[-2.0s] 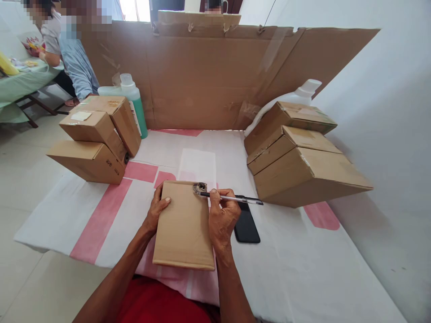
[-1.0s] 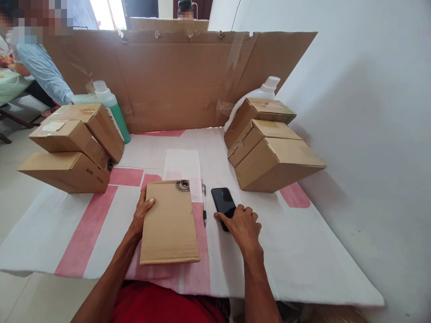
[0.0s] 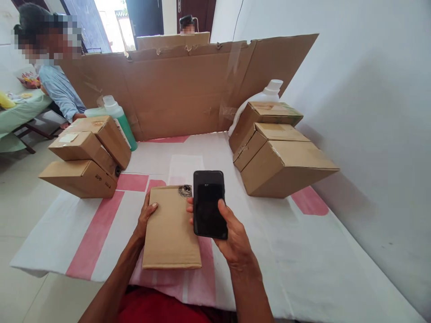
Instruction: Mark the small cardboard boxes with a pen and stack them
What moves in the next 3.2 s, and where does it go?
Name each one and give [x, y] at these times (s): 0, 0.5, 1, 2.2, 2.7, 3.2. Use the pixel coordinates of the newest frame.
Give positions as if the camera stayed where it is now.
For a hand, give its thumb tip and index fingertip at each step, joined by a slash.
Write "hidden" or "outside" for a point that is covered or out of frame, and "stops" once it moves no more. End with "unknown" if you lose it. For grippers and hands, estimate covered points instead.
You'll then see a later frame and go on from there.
black smartphone: [209, 205] [189, 197] [185, 198] [188, 200] [187, 199] [192, 200]
right hand: [217, 197]/[198, 194] [200, 191]/[180, 188] [195, 193]/[177, 191] [196, 193]/[179, 190] [197, 193]/[179, 189] [200, 194]/[183, 189]

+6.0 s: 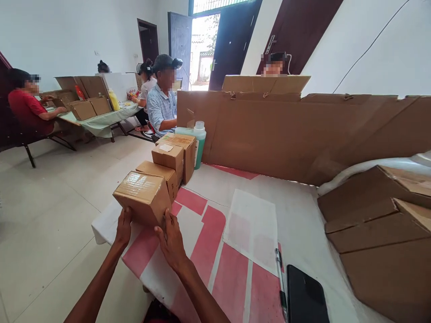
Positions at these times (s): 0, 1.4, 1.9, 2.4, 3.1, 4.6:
small cardboard box with torn corner: [387, 265] outside [239, 237] [245, 235] [236, 225] [253, 285]
right hand: [158, 227]/[165, 208] outside [264, 275]/[260, 250] [274, 261]/[253, 258] [265, 258]/[257, 242] outside/[282, 284]

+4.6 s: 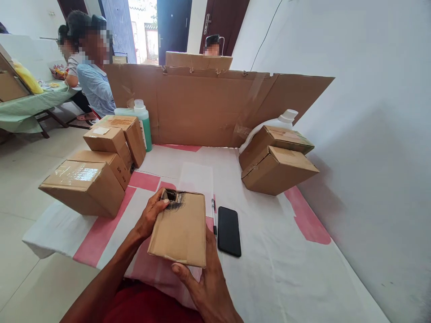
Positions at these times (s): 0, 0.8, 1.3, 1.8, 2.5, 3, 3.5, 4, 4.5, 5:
clear pen with black grip: [214, 217] [215, 209] [216, 205] [219, 204] [227, 204] [207, 196] [188, 193] [199, 194] [233, 215] [237, 230]
small cardboard box with torn corner: [179, 227] [189, 214] [167, 219] [169, 218] [187, 228] [193, 222] [189, 218] [185, 216] [189, 222] [197, 223]
left hand: [168, 199]/[174, 201] [174, 195]/[174, 174] [158, 190]/[160, 179] [160, 190]/[161, 180] [174, 198]/[177, 186] [179, 208]/[187, 189] [169, 191]/[174, 191] [178, 196]/[183, 191] [184, 211]/[175, 182] [187, 213]/[181, 186]
right hand: [177, 260]/[200, 219] [191, 206]/[211, 185] [216, 216]/[215, 218] unknown

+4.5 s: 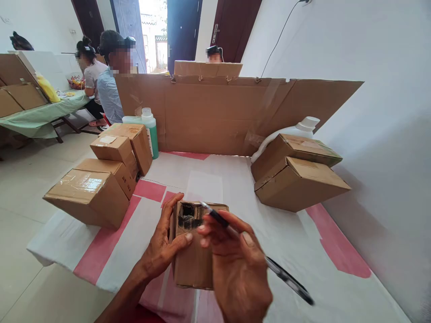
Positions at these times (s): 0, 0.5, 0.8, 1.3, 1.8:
clear pen with black grip: [253, 249] [256, 266] [263, 273] [355, 253] [220, 227]
small cardboard box with torn corner: [197, 245] [205, 246] [206, 247] [194, 251] [192, 250]
left hand: [190, 231]/[181, 195] [194, 233]/[187, 200] [196, 233]/[188, 200] [178, 223]/[172, 200] [179, 223]/[172, 198]
right hand: [240, 228]/[224, 214] [212, 235]/[206, 233] [220, 238]/[217, 243] [283, 216]/[273, 224] [221, 238]/[226, 246]

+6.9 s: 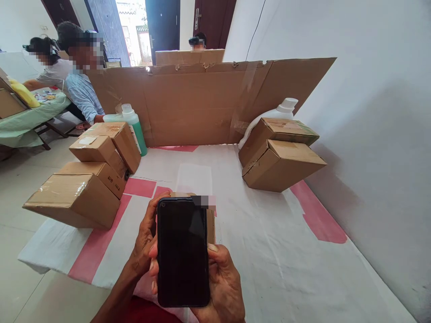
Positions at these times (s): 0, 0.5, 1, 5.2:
black smartphone: [182, 253] [182, 247] [223, 261] hidden
right hand: [202, 240]/[184, 243] [199, 234]/[185, 239] [247, 256]/[203, 252] [106, 313]/[118, 254]

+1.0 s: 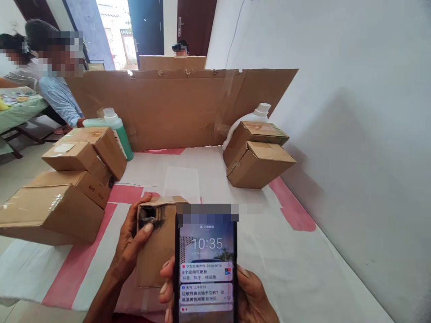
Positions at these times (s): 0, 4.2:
right hand: [230, 258]/[189, 259] outside/[103, 271]

